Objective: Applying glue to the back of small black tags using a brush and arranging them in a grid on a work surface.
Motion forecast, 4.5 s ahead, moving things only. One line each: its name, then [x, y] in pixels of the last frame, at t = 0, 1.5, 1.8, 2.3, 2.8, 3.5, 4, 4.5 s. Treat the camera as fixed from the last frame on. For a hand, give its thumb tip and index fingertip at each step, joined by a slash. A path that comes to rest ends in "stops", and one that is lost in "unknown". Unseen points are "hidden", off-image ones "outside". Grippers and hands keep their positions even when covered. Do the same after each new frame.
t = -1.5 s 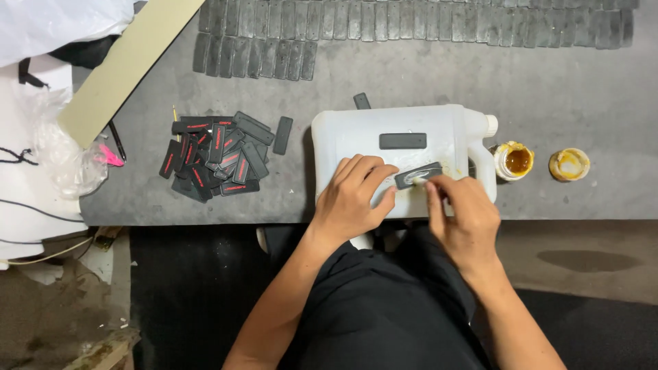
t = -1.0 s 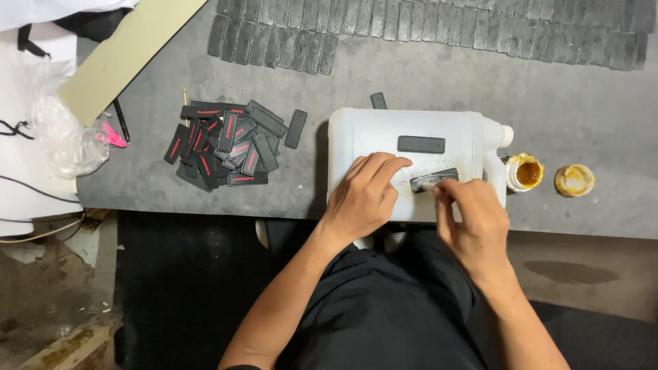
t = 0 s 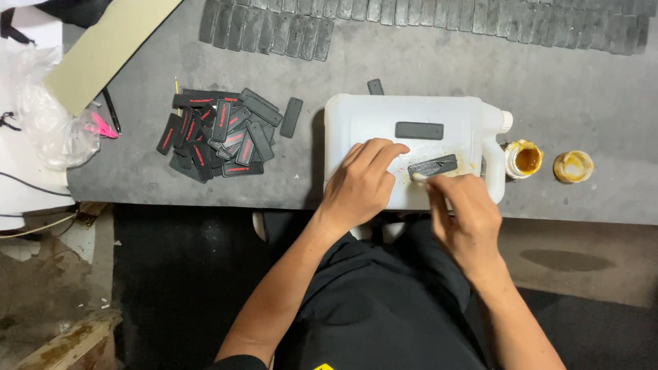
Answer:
small white glue brush: [422, 179] [490, 173] [462, 166] [454, 162] [465, 167] [464, 162] [459, 172] [439, 174]
left hand: [377, 167]/[407, 149] [415, 177]/[415, 163] [412, 176]/[413, 162] stops
right hand: [433, 183]/[427, 183] [500, 175]/[503, 168] [467, 166]/[466, 163] [462, 164]/[459, 164] [474, 165]/[472, 167] [476, 167]/[471, 166] [469, 177]/[464, 177] [448, 178]/[444, 176]

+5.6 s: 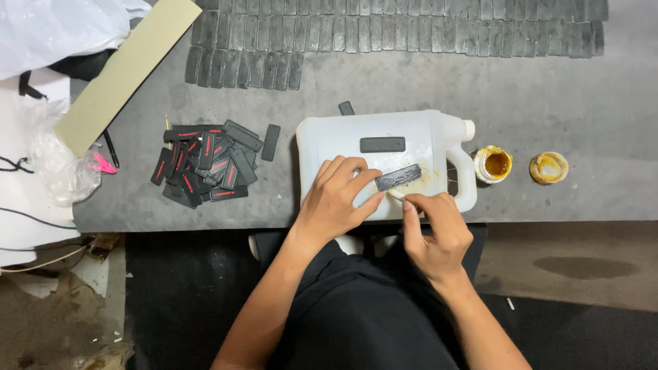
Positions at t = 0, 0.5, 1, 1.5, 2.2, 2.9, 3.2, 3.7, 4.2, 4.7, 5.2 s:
small white glue brush: [399, 195] [480, 166] [364, 50] [319, 48] [314, 41] [352, 36] [461, 93] [513, 168] [522, 163] [500, 181] [400, 181]
small black tag: [398, 177] [380, 153] [318, 80] [317, 82] [306, 72] stops
small black tag: [382, 145] [382, 145] [382, 145] [382, 145] [382, 145] [382, 145] [383, 143] [407, 179] [406, 180] [403, 180] [395, 181]
left hand: [381, 190]/[378, 175] [365, 172]/[359, 156] [319, 102]/[306, 89] [317, 94]/[298, 90] [312, 89]/[295, 86] [304, 75]/[292, 73] [373, 156]/[372, 132] [401, 195]/[392, 166] [390, 191]/[387, 176] [383, 188]/[383, 174] [368, 183]/[376, 166]
right hand: [409, 199]/[404, 199] [501, 172]/[501, 168] [376, 42]/[374, 43] [329, 39]/[329, 43] [324, 33]/[323, 35] [368, 29]/[363, 29] [470, 101]/[471, 90] [521, 167]/[522, 168] [542, 162]/[536, 169] [510, 181]/[510, 175] [409, 184]/[406, 179]

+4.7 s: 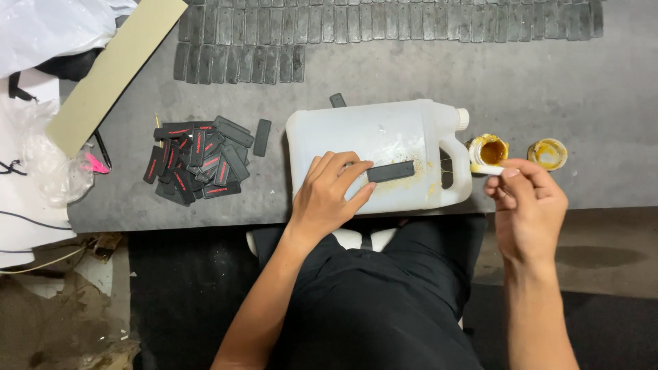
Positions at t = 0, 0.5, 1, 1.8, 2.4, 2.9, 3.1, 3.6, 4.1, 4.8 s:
small white glue brush: [491, 170] [388, 173] [379, 172] [381, 172] [417, 174] [411, 165] [413, 168] [391, 174] [406, 176] [402, 168]
left hand: [371, 181]/[370, 166] [355, 175]/[363, 158] [333, 170]/[351, 149] [330, 171]/[352, 150] [332, 171]/[353, 154] [337, 170]/[354, 155] [343, 172]/[355, 156] [364, 188]/[364, 168] stops
right hand: [502, 170]/[502, 163] [397, 176]/[394, 170] [389, 171]/[382, 169] [396, 177]/[388, 175] [429, 175]/[426, 173] [421, 163]/[418, 162] [425, 168]/[422, 169] [404, 177]/[399, 177] [417, 177]/[412, 178] [416, 171]/[409, 171]

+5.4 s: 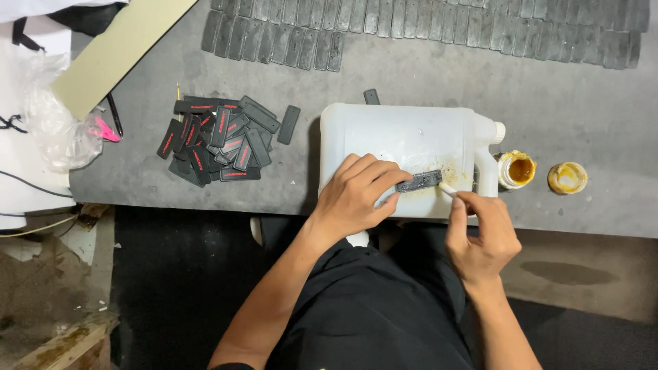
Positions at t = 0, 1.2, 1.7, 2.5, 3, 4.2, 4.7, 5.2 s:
small white glue brush: [449, 190] [440, 51] [375, 28] [361, 24] [360, 33] [515, 68] [514, 159] [482, 184]
small black tag: [418, 181] [355, 57] [358, 59] [350, 54] [352, 59] [349, 52] stops
small black tag: [371, 98] [371, 98] [371, 98] [371, 98] [371, 98] [351, 75] [303, 101] [260, 125]
left hand: [397, 193]/[406, 178] [356, 77]/[356, 57] [356, 81]/[349, 58] [357, 67]/[341, 54] [358, 65]/[336, 59] [341, 77]/[340, 74] [243, 163]/[243, 154] [243, 122]/[255, 122]
right hand: [461, 195]/[457, 194] [459, 48]/[453, 47] [389, 20]/[385, 22] [374, 16]/[371, 19] [374, 25]/[371, 28] [532, 68]/[527, 65] [535, 163]/[529, 160] [502, 187]/[492, 181]

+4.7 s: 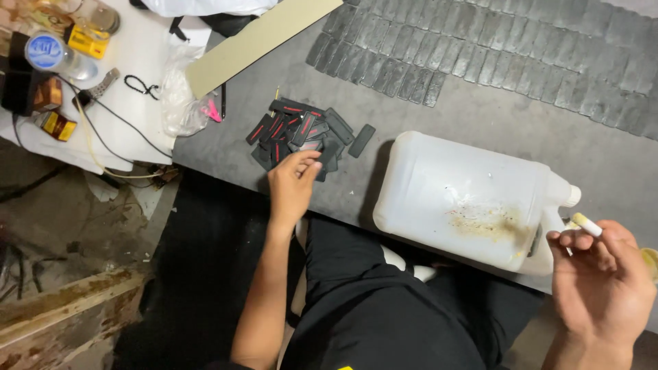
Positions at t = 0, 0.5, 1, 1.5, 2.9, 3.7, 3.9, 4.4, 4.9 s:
small white glue brush: [587, 224] [546, 240] [557, 249] [557, 245] [549, 251] [545, 254] [545, 252] [546, 248] [545, 179]
small black tag: [384, 123] [339, 136] [343, 131] hidden hidden hidden hidden hidden hidden
black tag stack: [362, 140] [362, 140] [362, 140] [368, 130] [344, 155] [362, 145] [375, 151] [401, 128] [490, 183]
left hand: [317, 164]/[319, 157] [326, 129]/[336, 132] [330, 125]/[333, 122] [365, 143]/[359, 127] [342, 168]/[337, 148] [359, 158]/[358, 144] [366, 162]/[366, 150] [386, 143]/[394, 127] [466, 187]/[491, 175]
right hand: [610, 233]/[604, 229] [568, 248]/[558, 239] [580, 257]/[572, 253] [579, 254]/[570, 249] [567, 261]/[562, 254] [564, 262]/[559, 257] [563, 261]/[561, 255] [564, 258]/[560, 251] [563, 195]/[559, 185]

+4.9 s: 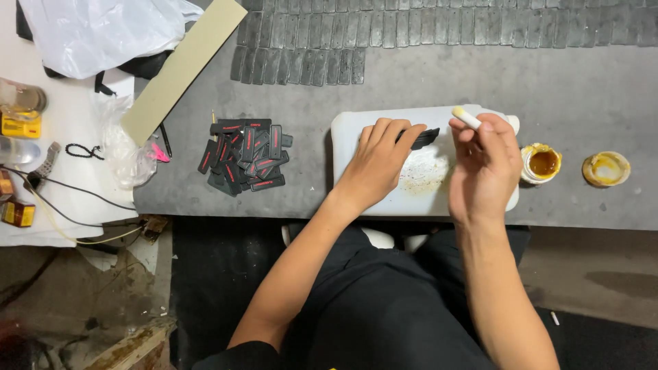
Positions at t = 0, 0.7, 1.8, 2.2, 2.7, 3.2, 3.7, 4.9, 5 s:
small white glue brush: [467, 117] [433, 130] [520, 155] [540, 175] [579, 180] [548, 163] [553, 184] [431, 174] [409, 181]
black tag stack: [422, 138] [400, 147] [416, 137] [418, 137] [411, 138] stops
small black tag: hidden hidden hidden [420, 134] [432, 166] [427, 177] [426, 178] [417, 177] [417, 177]
left hand: [404, 148]/[421, 130] [400, 156]/[406, 115] [405, 146]/[422, 131] [407, 149]/[421, 122] [428, 175]/[429, 169] [416, 186]/[417, 176] [414, 188]/[416, 179] [380, 173]/[399, 166] [378, 173]/[397, 163]
right hand: [487, 127]/[481, 119] [452, 135]/[446, 128] [536, 163]/[534, 159] [556, 182]/[556, 182] [599, 188]/[601, 187] [554, 166]/[557, 163] [567, 186]/[564, 179] [443, 179]/[438, 176] [419, 188]/[413, 185]

